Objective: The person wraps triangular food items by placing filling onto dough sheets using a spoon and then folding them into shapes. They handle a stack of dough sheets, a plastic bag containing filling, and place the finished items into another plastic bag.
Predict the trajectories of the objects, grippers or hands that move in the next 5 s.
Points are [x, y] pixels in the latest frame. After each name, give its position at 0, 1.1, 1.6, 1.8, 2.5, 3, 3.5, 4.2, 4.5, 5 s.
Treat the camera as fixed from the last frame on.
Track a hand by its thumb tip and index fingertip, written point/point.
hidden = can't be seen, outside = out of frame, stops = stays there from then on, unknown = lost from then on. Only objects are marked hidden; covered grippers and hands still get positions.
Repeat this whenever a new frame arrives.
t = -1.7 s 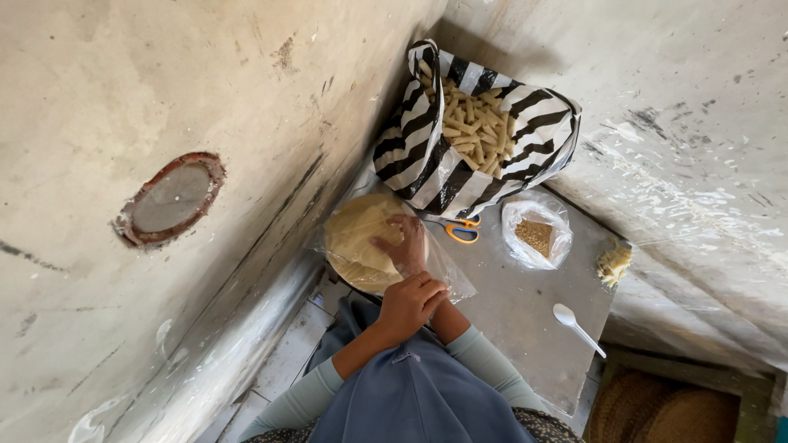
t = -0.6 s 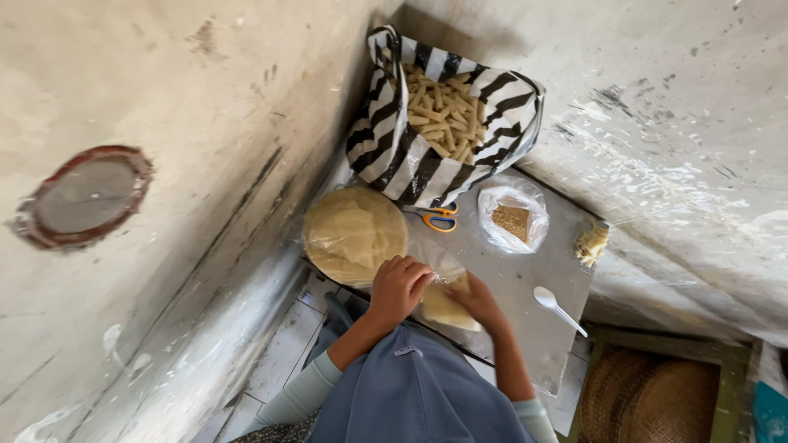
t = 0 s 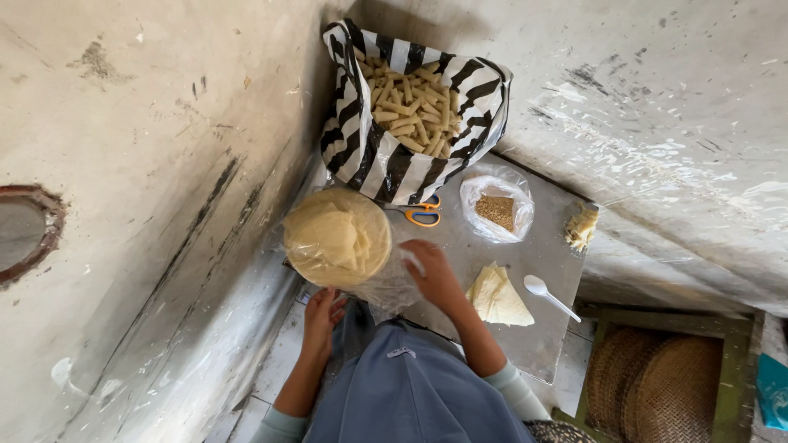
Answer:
clear plastic bag of round dough sheets: [339, 240] [347, 265] [331, 263] stops
stack of triangular dough sheets: [497, 298] [497, 298] [497, 298] [497, 298] [506, 289] [506, 286] [491, 273] [652, 274] [719, 292] [579, 279]
white plastic spoon: [548, 295] [548, 295] [548, 295] [526, 294] [495, 281] [493, 275] [529, 211] [495, 212] stops
left hand: [328, 288]/[328, 290] [332, 307]/[331, 296] [294, 319]/[261, 313] [357, 293]/[346, 282] [440, 296]/[424, 275] [436, 288]/[426, 273] [410, 277]/[405, 269] [492, 279]/[487, 264] [512, 284]/[496, 257] [447, 283]/[434, 245]
right hand: [409, 264]/[405, 248] [363, 265]/[354, 251] [454, 273]/[452, 264] [523, 290]/[524, 285] [465, 302]/[467, 293] [492, 281]/[498, 275] [527, 218]/[534, 214] [546, 239]/[550, 231] [506, 282]/[508, 259] [519, 265]/[486, 257]

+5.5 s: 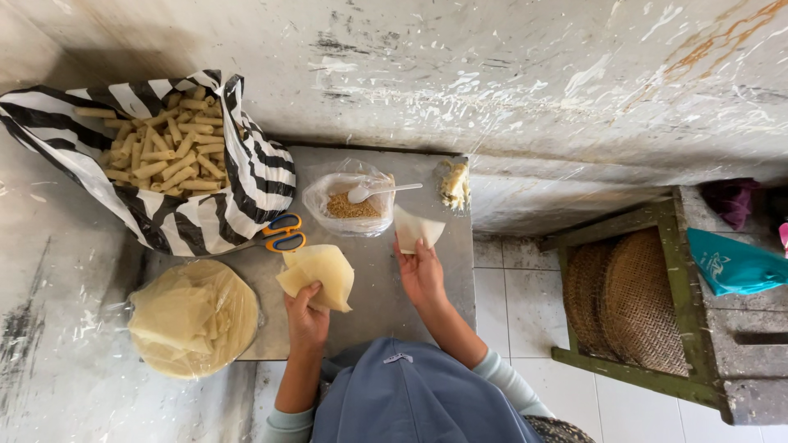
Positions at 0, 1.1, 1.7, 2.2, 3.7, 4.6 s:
stack of triangular dough sheets: [318, 274] [341, 278] [344, 285] [343, 297] [350, 312] [356, 295]
single triangular dough sheet: [416, 230] [388, 256] [376, 262] [353, 256] stops
left hand: [314, 285]/[307, 262] [345, 287]/[332, 272] [351, 292]/[339, 278] [341, 300]/[343, 290] [345, 307]/[350, 297] [344, 302]/[362, 302]
right hand: [420, 241]/[413, 231] [420, 271]/[427, 258] [406, 266]/[406, 251] [399, 267]/[385, 267] [410, 310]/[417, 289] [368, 300]/[372, 277]

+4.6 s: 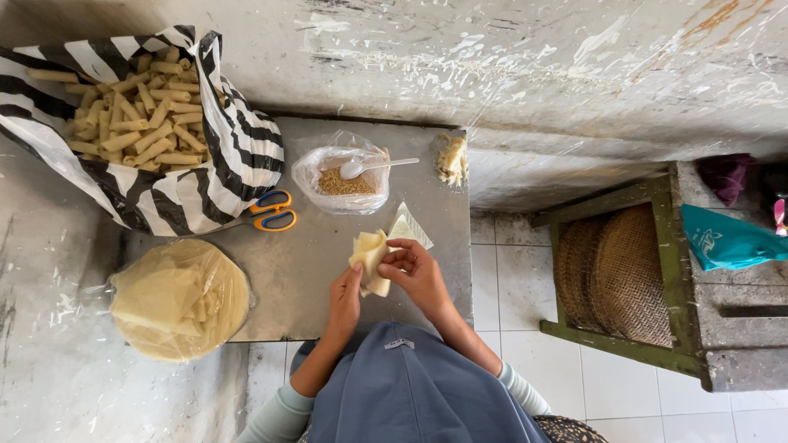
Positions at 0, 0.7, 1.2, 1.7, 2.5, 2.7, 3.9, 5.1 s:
stack of triangular dough sheets: [371, 260] [375, 252] [305, 251] [321, 256] [331, 250] [314, 249] [366, 252] [325, 261]
single triangular dough sheet: hidden [386, 262] [394, 257] [391, 257] [376, 240] stops
single triangular dough sheet: hidden hidden hidden hidden [387, 268] [390, 272] hidden [380, 239]
left hand: [357, 266]/[375, 267] [363, 264]/[374, 271] [277, 255]/[294, 248] [294, 258]/[311, 252] [312, 258]/[326, 250] [295, 256]/[310, 247] [349, 270]/[356, 248] [297, 267]/[311, 251]
right hand: [383, 266]/[389, 244] [395, 256]/[387, 251] [410, 264]/[412, 256] [408, 262]/[418, 247] [397, 261]/[395, 251] [405, 266]/[411, 252] [359, 270]/[369, 256] [400, 260]/[411, 248]

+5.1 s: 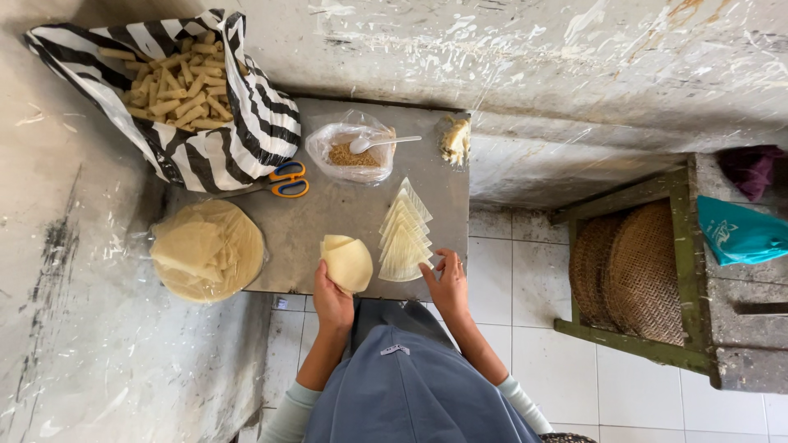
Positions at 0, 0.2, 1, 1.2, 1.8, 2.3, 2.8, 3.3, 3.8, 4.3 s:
stack of triangular dough sheets: [347, 262] [371, 256] [358, 255] [363, 252] [329, 236] [346, 213] stops
single triangular dough sheet: hidden hidden [385, 263] [378, 271] [405, 269] [414, 265] [429, 257] stops
left hand: [321, 263]/[335, 250] [343, 261]/[360, 250] [363, 261]/[368, 251] [364, 262]/[370, 252] [325, 234]/[315, 225] [416, 273]/[418, 251] [414, 264]/[417, 248] stops
right hand: [421, 266]/[433, 256] [402, 259]/[402, 252] [413, 249]/[404, 248] [401, 251]/[395, 248] [426, 265]/[432, 255] [429, 260]/[441, 246] [487, 182]/[482, 157] [506, 183]/[487, 156] [498, 177]/[480, 149] [500, 178]/[481, 163]

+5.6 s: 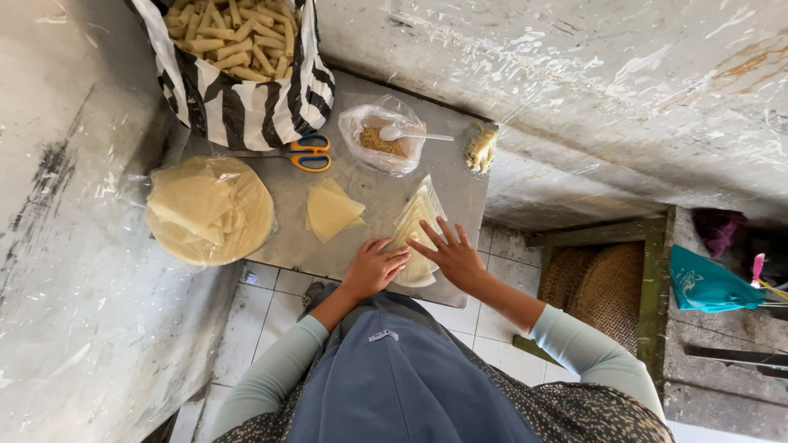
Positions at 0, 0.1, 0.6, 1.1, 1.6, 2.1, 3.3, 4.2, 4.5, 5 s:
left hand: [402, 268]/[408, 255] [404, 268]/[409, 255] [406, 273]/[409, 250] [408, 258]/[408, 233] [403, 263]/[405, 242] [399, 265]/[404, 246] [407, 271]/[410, 253] stops
right hand: [448, 254]/[412, 240] [451, 252]/[411, 241] [452, 235]/[415, 227] [447, 236]/[415, 231] [458, 223]/[421, 213] [496, 237]/[477, 202] [484, 236]/[465, 213] [468, 256]/[434, 235] [477, 243]/[449, 213] [506, 237]/[507, 214]

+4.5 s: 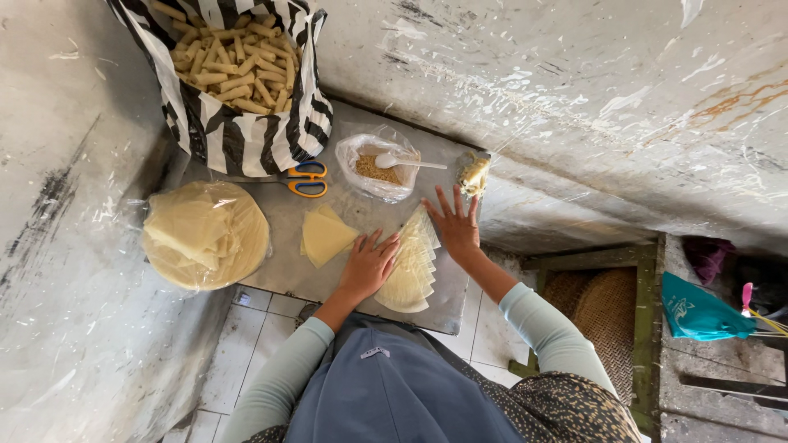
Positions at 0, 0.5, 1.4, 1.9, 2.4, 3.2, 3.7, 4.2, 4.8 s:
right hand: [454, 226]/[424, 198] [482, 219]/[482, 195] [482, 238]/[477, 217] [425, 281]/[416, 269] [409, 310]/[417, 273] [440, 288]/[434, 276] [442, 271]/[403, 255] [442, 241]/[403, 230] [449, 220]/[422, 192]

